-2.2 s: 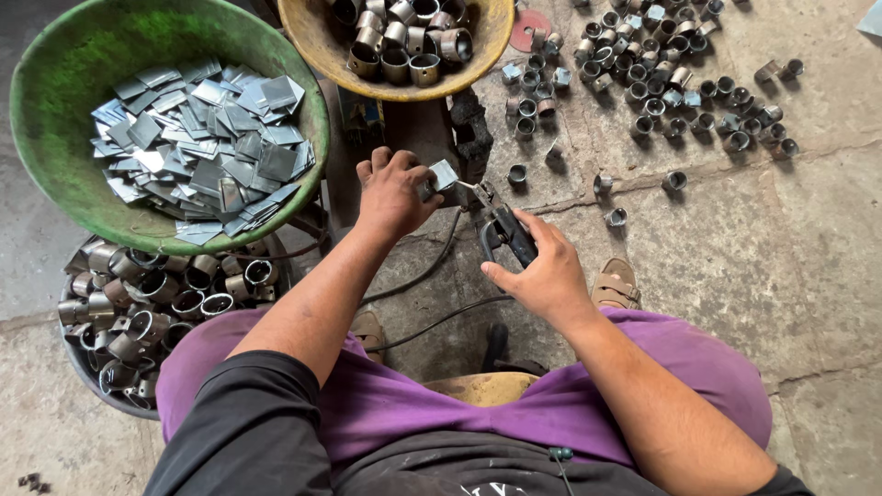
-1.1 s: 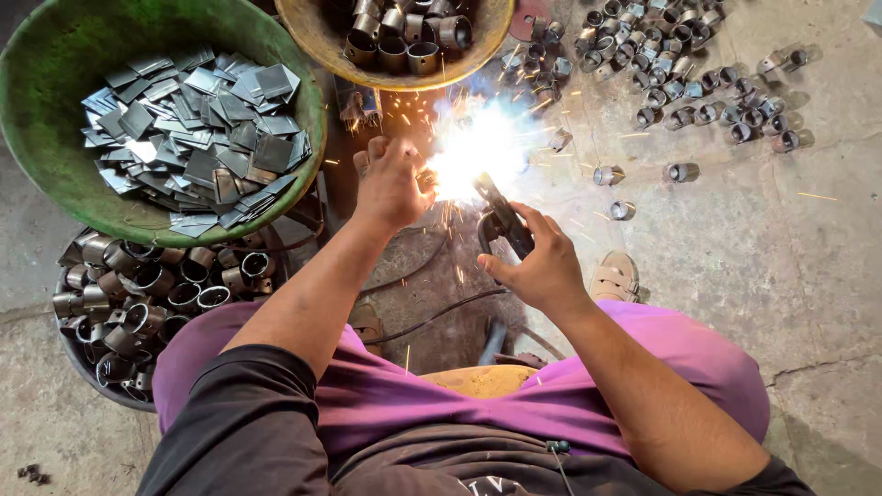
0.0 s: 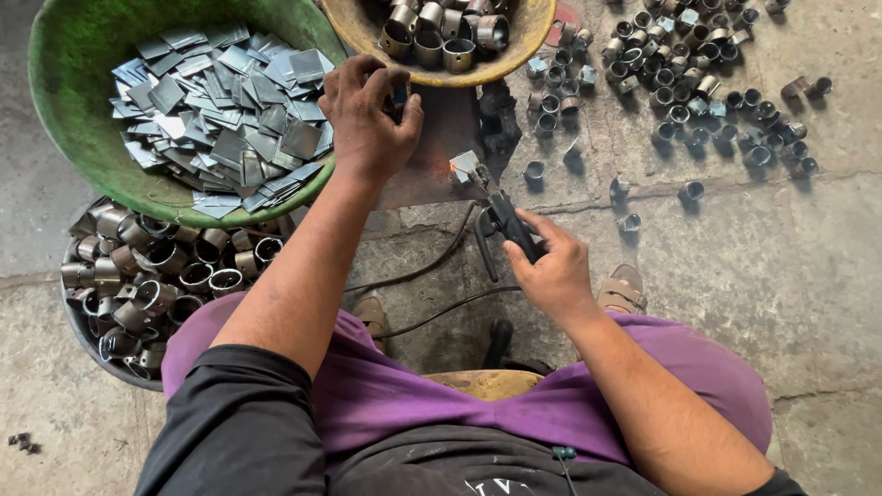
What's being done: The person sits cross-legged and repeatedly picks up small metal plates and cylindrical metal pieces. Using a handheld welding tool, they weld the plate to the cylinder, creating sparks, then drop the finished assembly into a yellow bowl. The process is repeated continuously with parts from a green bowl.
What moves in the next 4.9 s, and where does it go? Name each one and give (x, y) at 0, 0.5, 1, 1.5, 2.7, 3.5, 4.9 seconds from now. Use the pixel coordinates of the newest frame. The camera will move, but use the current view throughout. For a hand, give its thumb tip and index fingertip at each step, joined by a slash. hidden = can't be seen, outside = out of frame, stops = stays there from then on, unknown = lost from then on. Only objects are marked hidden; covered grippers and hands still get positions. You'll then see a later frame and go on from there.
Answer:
black welding electrode holder: (506, 223) (503, 222) (522, 196) (610, 188) (693, 192) (626, 201) (570, 213)
short metal cylinder: hidden hidden hidden hidden hidden (455, 173) (441, 187)
left hand: (415, 104)/(403, 80) (415, 107)/(402, 80) (413, 110)/(403, 73) (449, 192)/(478, 124) (551, 15)/outside (446, 192)/(459, 186) (345, 190)/(340, 172)
right hand: (508, 245)/(518, 210) (506, 244)/(516, 210) (532, 231)/(549, 195) (611, 200)/(611, 185) (707, 203)/(693, 185) (636, 208)/(626, 194) (578, 216)/(580, 198)

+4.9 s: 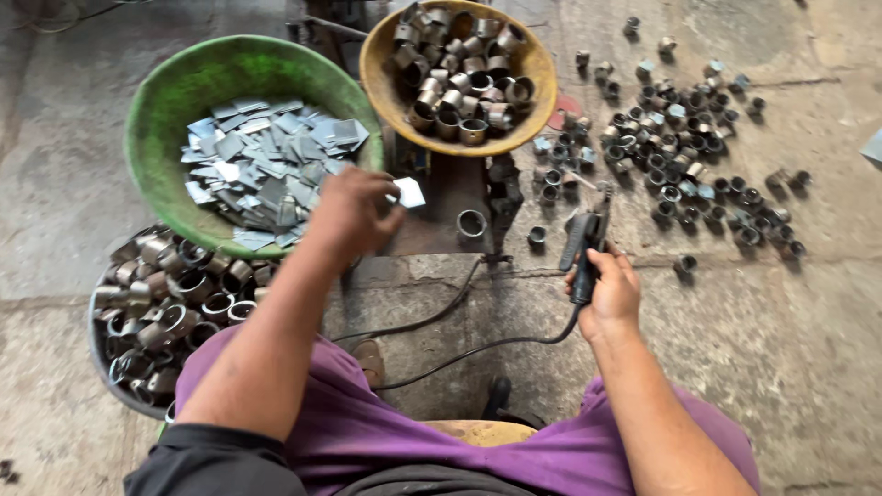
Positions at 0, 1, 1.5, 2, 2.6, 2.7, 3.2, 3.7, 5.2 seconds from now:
black welding electrode holder: (587, 251) (582, 246) (563, 258) (546, 265) (545, 266) (545, 266) (544, 266) (558, 250) (525, 260)
small square metal plate: (408, 192) (481, 215) (483, 215) (484, 214) (485, 216) (485, 215) (484, 214) (483, 213) hidden
left hand: (398, 212)/(395, 198) (477, 234)/(469, 202) (478, 231)/(473, 221) (477, 235)/(475, 221) (478, 238)/(476, 221) (478, 237)/(475, 221) (455, 238)/(462, 220) (475, 238)/(473, 221) (438, 182)/(443, 157)
right hand: (594, 252)/(595, 239) (585, 255)/(586, 242) (533, 280)/(581, 241) (521, 297)/(554, 253) (519, 296)/(553, 252) (519, 297)/(553, 252) (521, 296)/(552, 254) (546, 266)/(567, 239) (524, 280)/(533, 255)

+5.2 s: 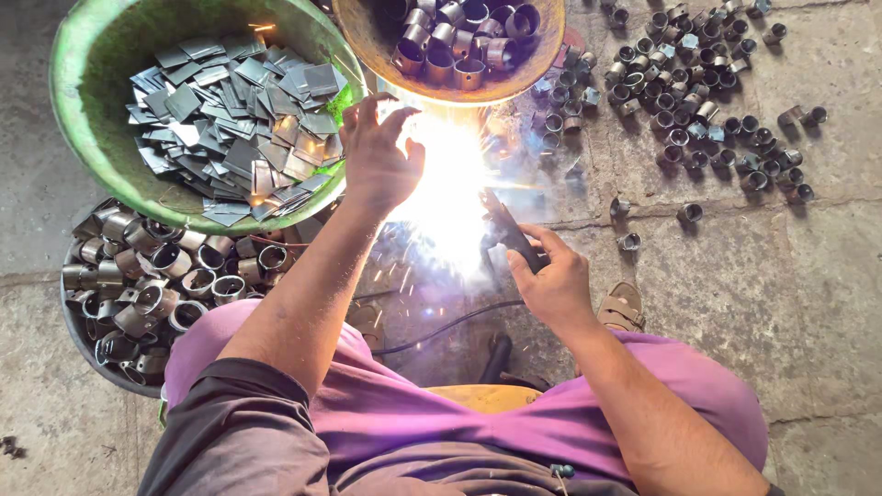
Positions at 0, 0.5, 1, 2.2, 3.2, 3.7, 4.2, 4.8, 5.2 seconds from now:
black welding electrode holder: (511, 231) (591, 208) (616, 212) (678, 216) (630, 207) (623, 199) (622, 200) (599, 209) (603, 205)
short metal cylinder: hidden hidden hidden hidden (493, 183) (480, 179) (475, 194) stops
left hand: (410, 144)/(414, 114) (448, 196)/(466, 131) (461, 194)/(489, 138) (508, 62)/(512, 62) (483, 205)/(490, 165) (467, 198)/(478, 154) (358, 148)/(354, 113) (338, 163)/(359, 120) (311, 168)/(315, 122)
right hand: (511, 254)/(521, 226) (603, 211)/(594, 205) (630, 218)/(622, 208) (694, 224)/(678, 214) (642, 211)/(634, 208) (634, 208)/(627, 199) (635, 207)/(628, 206) (611, 213)/(604, 208) (617, 211)/(609, 203)

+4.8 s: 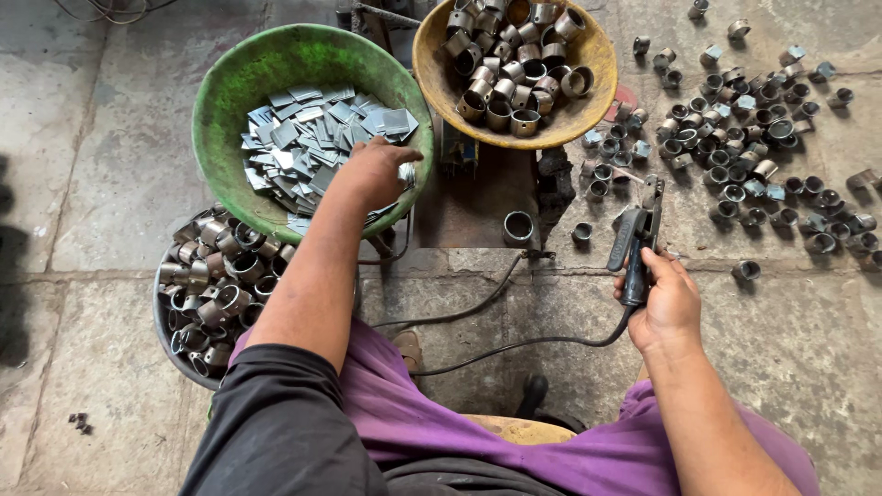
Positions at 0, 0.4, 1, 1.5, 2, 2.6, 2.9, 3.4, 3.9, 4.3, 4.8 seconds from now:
black welding electrode holder: (638, 248) (642, 244) (621, 246) (613, 248) (593, 252) (583, 255) (582, 255) (586, 256) (578, 249) stops
left hand: (401, 189)/(423, 156) (378, 192)/(386, 155) (509, 229)/(504, 201) (506, 234)/(501, 200) (509, 231)/(510, 222) (507, 232)/(509, 224) (506, 230)/(509, 223) (500, 229)/(508, 222) (500, 239)/(509, 225) stops
right hand: (649, 252)/(643, 247) (655, 249)/(648, 243) (635, 241)/(626, 242) (620, 248)/(616, 244) (562, 276)/(604, 244) (555, 285)/(597, 247) (554, 285)/(593, 246) (556, 285)/(598, 249) (550, 274)/(588, 246) stops

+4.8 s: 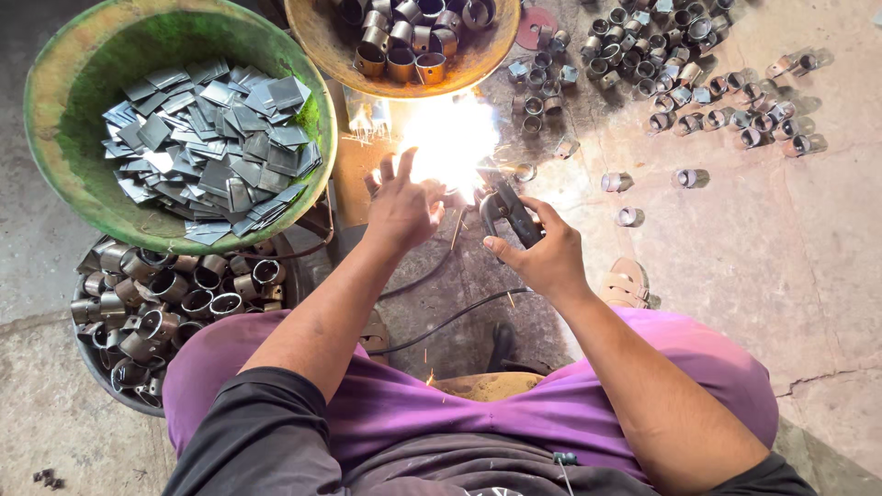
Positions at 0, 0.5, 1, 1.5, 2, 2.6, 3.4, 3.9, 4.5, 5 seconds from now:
black welding electrode holder: (510, 211) (524, 201) (521, 211) (508, 226) (513, 228) (557, 194) (605, 192) (650, 194) (678, 201) (658, 205)
small square metal plate: (444, 177) (445, 175) (446, 171) (446, 171) (446, 171) (446, 171) (480, 210) (501, 233) hidden hidden
left hand: (439, 212)/(444, 191) (433, 198)/(426, 203) (415, 176)/(427, 150) (378, 120)/(380, 89) (388, 121)/(388, 88) (418, 139)/(410, 100) (452, 196)/(431, 139) (488, 254)/(506, 213) (425, 47)/(401, 29) (375, 41)/(351, 27)
right hand: (486, 244)/(520, 203) (496, 228)/(536, 186) (498, 250)/(532, 198) (494, 270)/(518, 213) (493, 265)/(516, 211) (535, 220)/(565, 184) (597, 206)/(609, 181) (652, 199)/(653, 180) (687, 203)/(677, 195) (667, 206)/(656, 194)

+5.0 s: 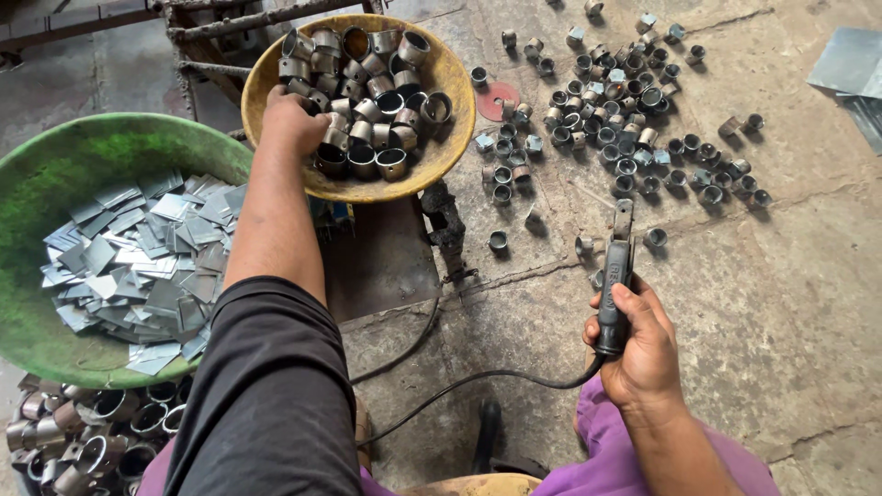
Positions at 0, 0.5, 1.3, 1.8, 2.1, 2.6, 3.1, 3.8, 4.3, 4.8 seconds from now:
black welding electrode holder: (615, 285) (591, 276) (536, 279) (525, 280) (514, 280) (512, 280) (514, 283) (501, 305) (479, 323) (470, 338)
short metal cylinder: hidden (356, 196) (388, 282) (388, 310) stops
small square metal plate: hidden hidden hidden hidden hidden hidden (135, 292) (403, 280) stops
left hand: (329, 119)/(306, 105) (357, 207)/(337, 176) (382, 264)/(376, 246) (186, 297)/(184, 267) (166, 321)/(177, 283) (177, 301)/(175, 278) (149, 313)/(133, 275) (400, 301)/(389, 273) (403, 305)/(388, 264) (405, 303)/(398, 298)
right hand: (622, 290)/(612, 271) (594, 282)/(591, 263) (530, 293)/(540, 264) (534, 284)/(520, 263) (517, 290)/(514, 262) (511, 289)/(512, 259) (509, 294)/(517, 261) (480, 320)/(501, 292) (444, 358)/(492, 299) (441, 379)/(480, 318)

